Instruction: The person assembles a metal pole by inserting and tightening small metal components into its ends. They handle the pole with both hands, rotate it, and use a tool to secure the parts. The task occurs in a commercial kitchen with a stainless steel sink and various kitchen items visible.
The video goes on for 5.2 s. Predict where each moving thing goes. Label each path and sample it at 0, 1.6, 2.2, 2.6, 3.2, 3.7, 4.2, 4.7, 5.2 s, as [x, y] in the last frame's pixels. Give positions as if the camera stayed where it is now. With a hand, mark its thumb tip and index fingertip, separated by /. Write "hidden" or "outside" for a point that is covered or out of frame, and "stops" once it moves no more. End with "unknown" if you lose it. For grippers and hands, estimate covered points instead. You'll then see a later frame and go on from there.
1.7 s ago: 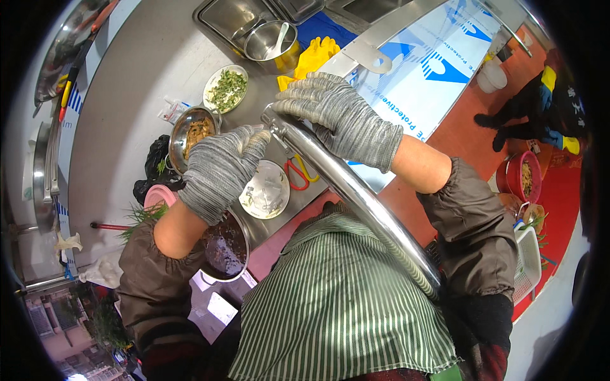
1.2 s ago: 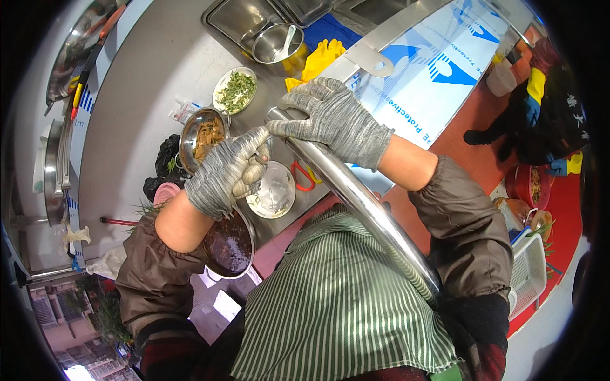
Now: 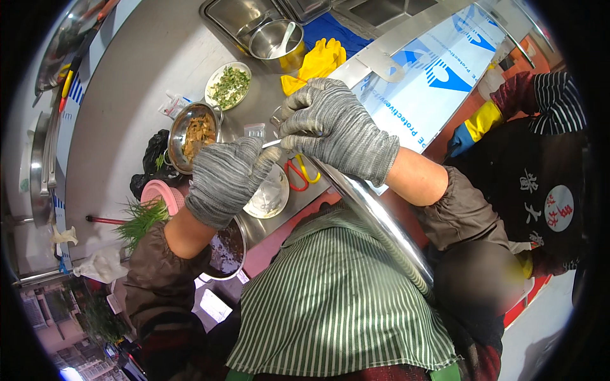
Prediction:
left hand: [278, 156]/[261, 151] [267, 147]/[262, 138] [256, 152]/[257, 139] [267, 142]/[256, 136] [261, 120]/[265, 150] [253, 142]/[251, 128] [268, 131]/[268, 160] [238, 143]/[252, 121] [271, 141]/[253, 146]
right hand: [291, 142]/[289, 130] [278, 138]/[274, 125] [285, 137]/[279, 125] [283, 137]/[278, 125] [284, 137]/[281, 127] [287, 140]/[281, 129] [289, 138]/[278, 124] [285, 134]/[281, 125] [288, 130]/[286, 115]

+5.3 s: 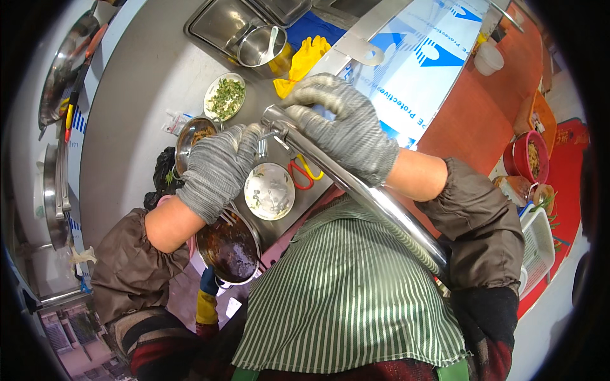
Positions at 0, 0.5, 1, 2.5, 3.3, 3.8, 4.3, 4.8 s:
shiny steel pole: [362, 186] [366, 191] [367, 193] [364, 167] [369, 173] stops
small metal hex wrench: [263, 141] [262, 139] [260, 141] [275, 123] stops
left hand: [259, 131]/[251, 149] [242, 126]/[257, 151] [248, 141]/[245, 129] [264, 118]/[266, 142] [254, 144]/[252, 125] [272, 141]/[260, 137] [265, 138]/[262, 124] [266, 137]/[256, 136]
right hand: [294, 115]/[289, 103] [280, 140]/[278, 126] [283, 135]/[278, 131] [311, 110]/[310, 104] [290, 127]/[282, 119] [283, 128]/[282, 102] [292, 127]/[293, 101] [292, 127]/[293, 103]

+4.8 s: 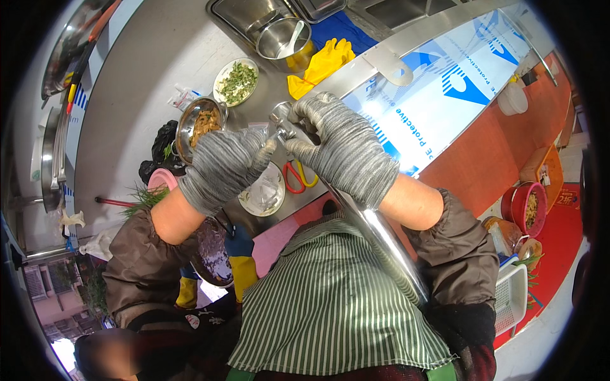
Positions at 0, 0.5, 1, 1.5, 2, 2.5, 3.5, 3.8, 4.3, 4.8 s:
shiny steel pole: [362, 210] [364, 212] [365, 208] [366, 205] [367, 205] [368, 203] [373, 204] [377, 204] [380, 206] [370, 170]
small metal hex wrench: [274, 135] [271, 133] [263, 133] [264, 133] [265, 133] [266, 134] hidden hidden [286, 145] hidden
left hand: [264, 148]/[254, 143] [259, 126]/[268, 144] [269, 139]/[255, 122] [273, 129]/[274, 159] [265, 146]/[255, 141] [270, 138]/[261, 133] [287, 140]/[292, 150] [285, 127]/[289, 140] [272, 144]/[278, 165] [292, 152]/[290, 148]
right hand: [291, 146]/[297, 120] [287, 144]/[289, 122] [287, 141]/[288, 129] [293, 135]/[290, 126] [291, 145]/[291, 135] [287, 141]/[290, 128] [297, 132]/[296, 110] [299, 130]/[299, 112] [302, 132]/[303, 111] [335, 152]/[334, 113]

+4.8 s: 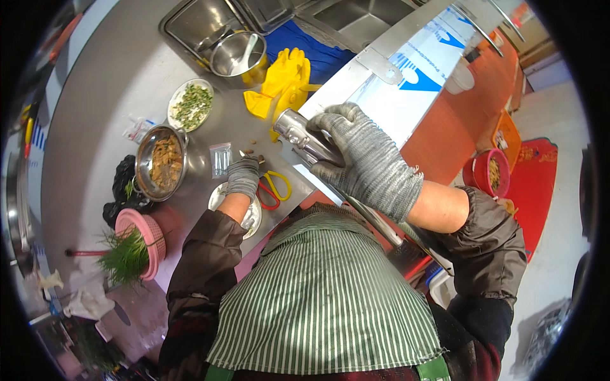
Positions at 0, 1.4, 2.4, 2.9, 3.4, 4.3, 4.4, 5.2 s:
shiny steel pole: [357, 173] [375, 186] [377, 187] [377, 192] [376, 193] [405, 206] [409, 205] [411, 198]
left hand: [256, 169]/[253, 166] [310, 122]/[326, 116] [317, 125]/[334, 119] [318, 123]/[333, 119] [317, 121]/[331, 121] [305, 111]/[318, 117] [307, 110]/[325, 112] [311, 108]/[324, 114]
right hand: [319, 162]/[314, 124] [316, 151]/[326, 137] [313, 145]/[334, 136] [314, 141]/[333, 134] [313, 141]/[332, 134] [306, 142]/[323, 138] [309, 142]/[328, 139] [316, 135]/[328, 130]

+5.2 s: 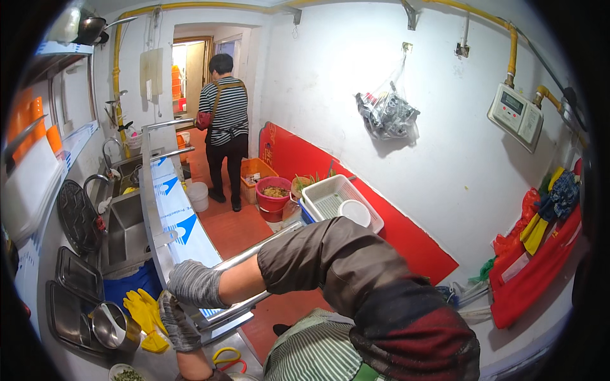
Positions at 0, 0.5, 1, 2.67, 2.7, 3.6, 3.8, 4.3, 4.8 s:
shiny steel pole: [242, 257] [243, 256] [210, 277] [228, 271] [228, 271] [232, 277] [229, 277] [229, 277] hidden
left hand: [171, 296]/[178, 292] [176, 296]/[178, 288] [175, 294]/[173, 284] [172, 305]/[163, 295] [170, 305]/[164, 295] [158, 311]/[159, 311] [161, 313]/[152, 320] [185, 309]/[168, 314] [183, 309]/[169, 306]
right hand: [186, 296]/[186, 289] [186, 300]/[183, 291] [185, 294]/[186, 286] [192, 290]/[193, 295] [192, 290]/[194, 294] [190, 301]/[163, 308] [188, 301]/[158, 309] [186, 297]/[165, 306] unknown

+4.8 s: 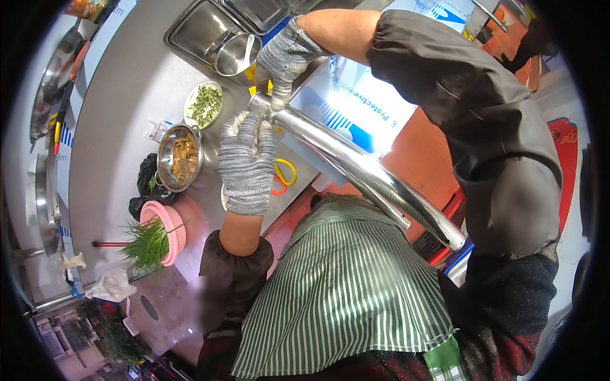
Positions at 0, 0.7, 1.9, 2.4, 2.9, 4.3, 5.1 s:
left hand: [268, 124]/[258, 106] [253, 129]/[259, 106] [263, 121]/[268, 129] [249, 132]/[254, 118] [259, 117]/[262, 134] [276, 125]/[257, 108] [275, 124]/[255, 119]

